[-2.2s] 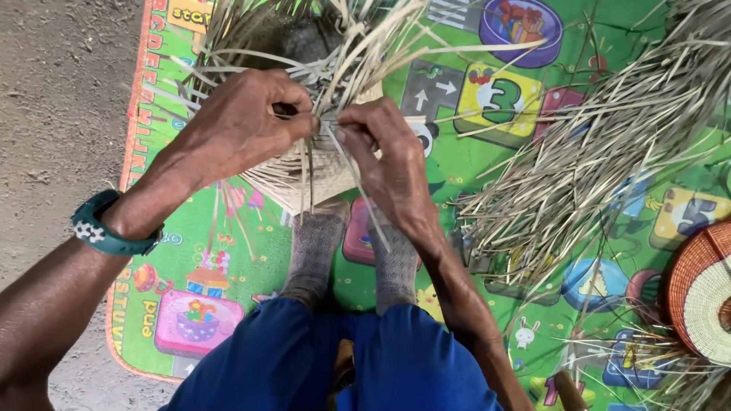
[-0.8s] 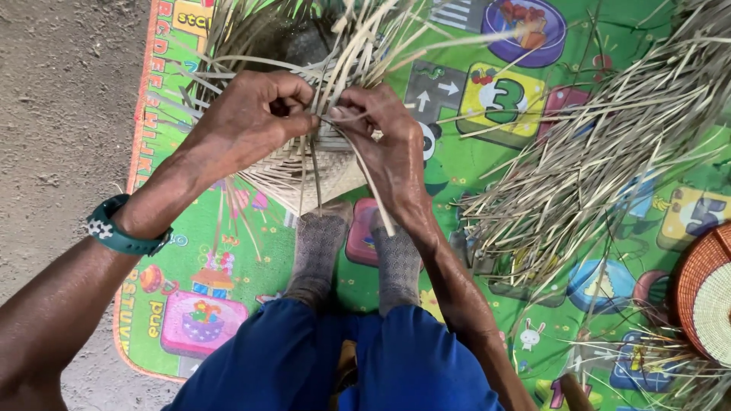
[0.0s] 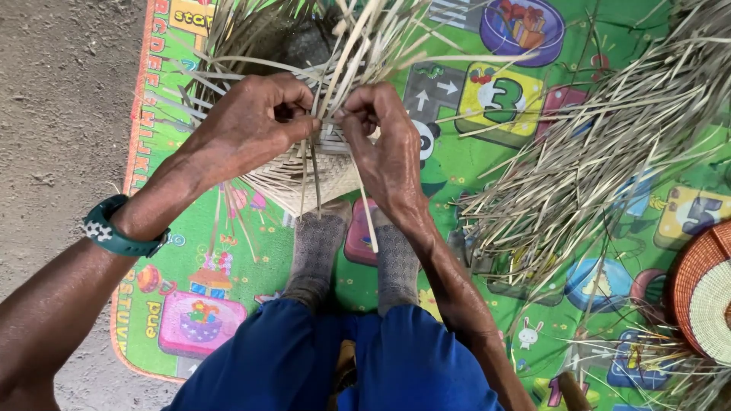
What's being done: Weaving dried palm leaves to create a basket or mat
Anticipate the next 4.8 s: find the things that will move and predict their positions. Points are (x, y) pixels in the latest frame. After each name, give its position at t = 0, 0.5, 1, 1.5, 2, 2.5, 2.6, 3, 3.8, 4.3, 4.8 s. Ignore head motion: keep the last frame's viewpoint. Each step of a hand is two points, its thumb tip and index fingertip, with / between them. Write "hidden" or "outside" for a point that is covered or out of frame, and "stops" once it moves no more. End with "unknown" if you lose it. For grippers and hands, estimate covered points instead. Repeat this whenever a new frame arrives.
partly woven palm leaf basket: (304, 103) (306, 103) (306, 101) (308, 101) (304, 102) (302, 101) (299, 102) (308, 98) (309, 104) (331, 62) (372, 45)
left hand: (309, 128)/(307, 130) (311, 127)/(320, 128) (315, 130)/(321, 131) (311, 118)/(300, 137) (315, 117)/(294, 135) (327, 126)/(310, 138) (327, 118)/(315, 137) (340, 133)/(325, 126) (324, 126)/(317, 134) (350, 27)/(315, 53) (323, 89)/(321, 72)
right hand: (341, 122)/(347, 110) (339, 133)/(332, 122) (341, 117)/(337, 110) (317, 169)/(313, 162) (347, 139)/(351, 120) (352, 118)/(346, 112) (350, 113)/(345, 109) (340, 124)/(347, 117) (445, 13)/outside (375, 122)/(379, 102) (385, 135)/(381, 121)

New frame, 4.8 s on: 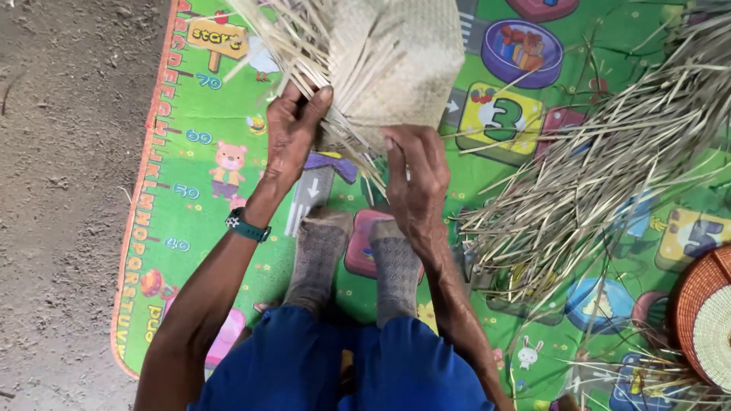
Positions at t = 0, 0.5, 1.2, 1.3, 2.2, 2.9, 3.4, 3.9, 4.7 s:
partly woven palm leaf basket: (377, 59) (358, 68) (309, 107) (298, 104) (416, 100) (403, 109) (397, 119) (359, 89) (356, 96)
left hand: (328, 100)/(327, 84) (322, 76)/(318, 71) (318, 106)/(303, 130) (307, 104)/(292, 133) (367, 120)/(363, 132) (350, 150)/(355, 145) (367, 187)/(375, 164) (333, 128)/(325, 117) (300, 133)/(302, 119)
right hand: (388, 145)/(384, 132) (335, 84)/(331, 47) (335, 149)/(324, 139) (321, 162)/(313, 153) (346, 188)/(342, 170) (351, 27)/(358, 2) unknown

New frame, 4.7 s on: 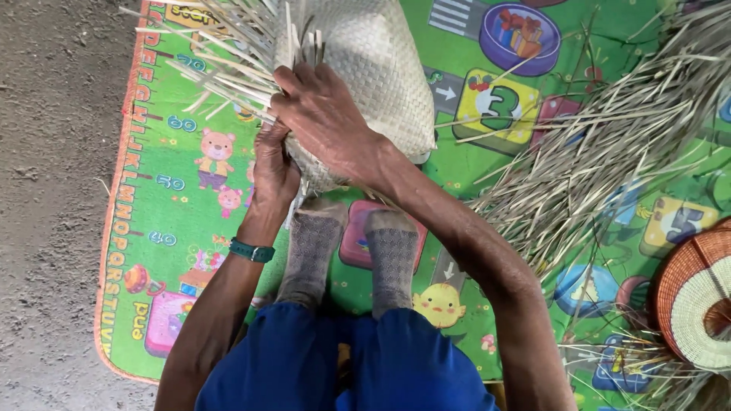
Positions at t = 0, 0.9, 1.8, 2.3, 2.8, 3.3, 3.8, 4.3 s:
partly woven palm leaf basket: (348, 82) (351, 81) (355, 93) (345, 91) (333, 88) (328, 81) (322, 95) (263, 66)
left hand: (288, 122)/(290, 106) (284, 107)/(276, 129) (300, 121)/(294, 125) (281, 105)/(277, 108) (255, 101)/(255, 93) (249, 90)/(253, 83) (246, 107)/(250, 106) (347, 89)/(344, 63)
right hand: (291, 110)/(289, 110) (271, 203)/(256, 197) (279, 226)/(271, 221) (319, 266)/(308, 255) (412, 145)/(467, 81) (347, 150)/(389, 110) (332, 177)/(341, 143) (339, 164)/(364, 125)

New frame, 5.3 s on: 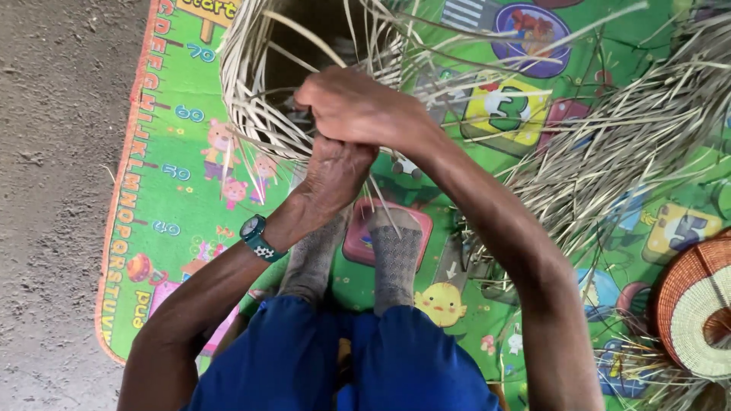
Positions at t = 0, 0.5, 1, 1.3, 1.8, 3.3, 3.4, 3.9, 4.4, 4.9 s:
partly woven palm leaf basket: (320, 74) (314, 79) (314, 80) (316, 74) (327, 92) (357, 70) (360, 64) (305, 103) (328, 77) (330, 64)
left hand: (362, 136)/(370, 141) (353, 151)/(361, 142) (363, 150)/(371, 148) (363, 149)/(367, 150) (344, 175)/(350, 176) (375, 157)/(376, 151) (380, 150)/(381, 146) (335, 181)/(343, 176) (388, 145)/(384, 137) (365, 150)/(342, 144)
right hand: (324, 110)/(317, 121) (319, 89)/(318, 79) (330, 113)/(305, 109) (319, 114)/(298, 88) (339, 138)/(332, 124) (363, 133)/(368, 117) (362, 130)/(370, 112) (292, 108)/(279, 83) (520, 223)/(512, 194) (468, 202)/(456, 185)

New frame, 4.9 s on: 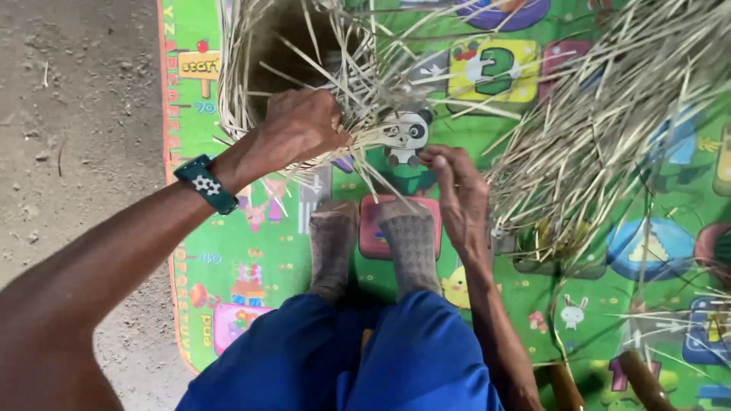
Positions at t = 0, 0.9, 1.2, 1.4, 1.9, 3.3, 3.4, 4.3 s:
partly woven palm leaf basket: (299, 69) (299, 63) (287, 64) (281, 78) (280, 84) (256, 91) (254, 90) (248, 90)
left hand: (348, 137)/(329, 137) (342, 108)/(320, 126) (324, 91)/(310, 108) (308, 79)/(302, 92) (290, 99)/(290, 104) (268, 121)/(268, 113) (266, 123)/(268, 109) (273, 112)/(266, 109)
right hand: (443, 156)/(429, 144) (367, 127)/(368, 124) (326, 134)/(334, 116) (313, 127)/(313, 115) (307, 117)/(311, 106) (277, 91)/(253, 85) (268, 92)/(247, 86) (292, 94)/(293, 91)

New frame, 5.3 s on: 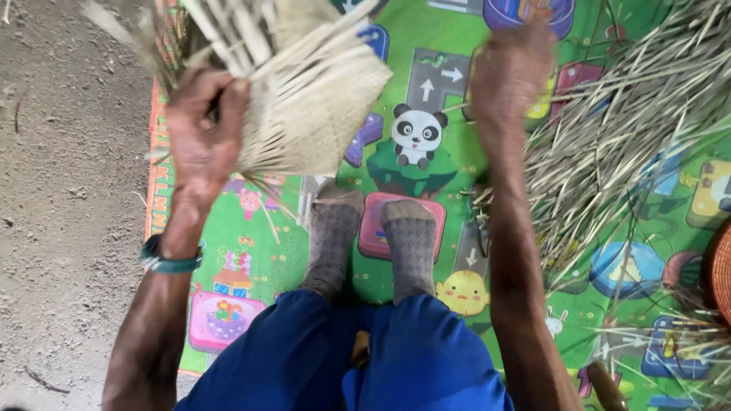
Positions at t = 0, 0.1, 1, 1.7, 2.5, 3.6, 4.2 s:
partly woven palm leaf basket: (280, 80) (270, 70) (417, 36) (364, 58) (353, 66) (346, 70) (342, 74)
left hand: (258, 87)/(251, 94) (237, 86)/(234, 93) (371, 46)/(365, 51) (317, 104)/(314, 98) (297, 112)/(301, 105) (301, 113)/(307, 117) (301, 120)/(304, 113)
right hand: (485, 46)/(490, 38) (498, 59)/(499, 69) (396, 93)/(418, 63) (343, 107)/(313, 91) (298, 87)/(310, 84) (322, 108)/(306, 102) (291, 109)/(295, 102)

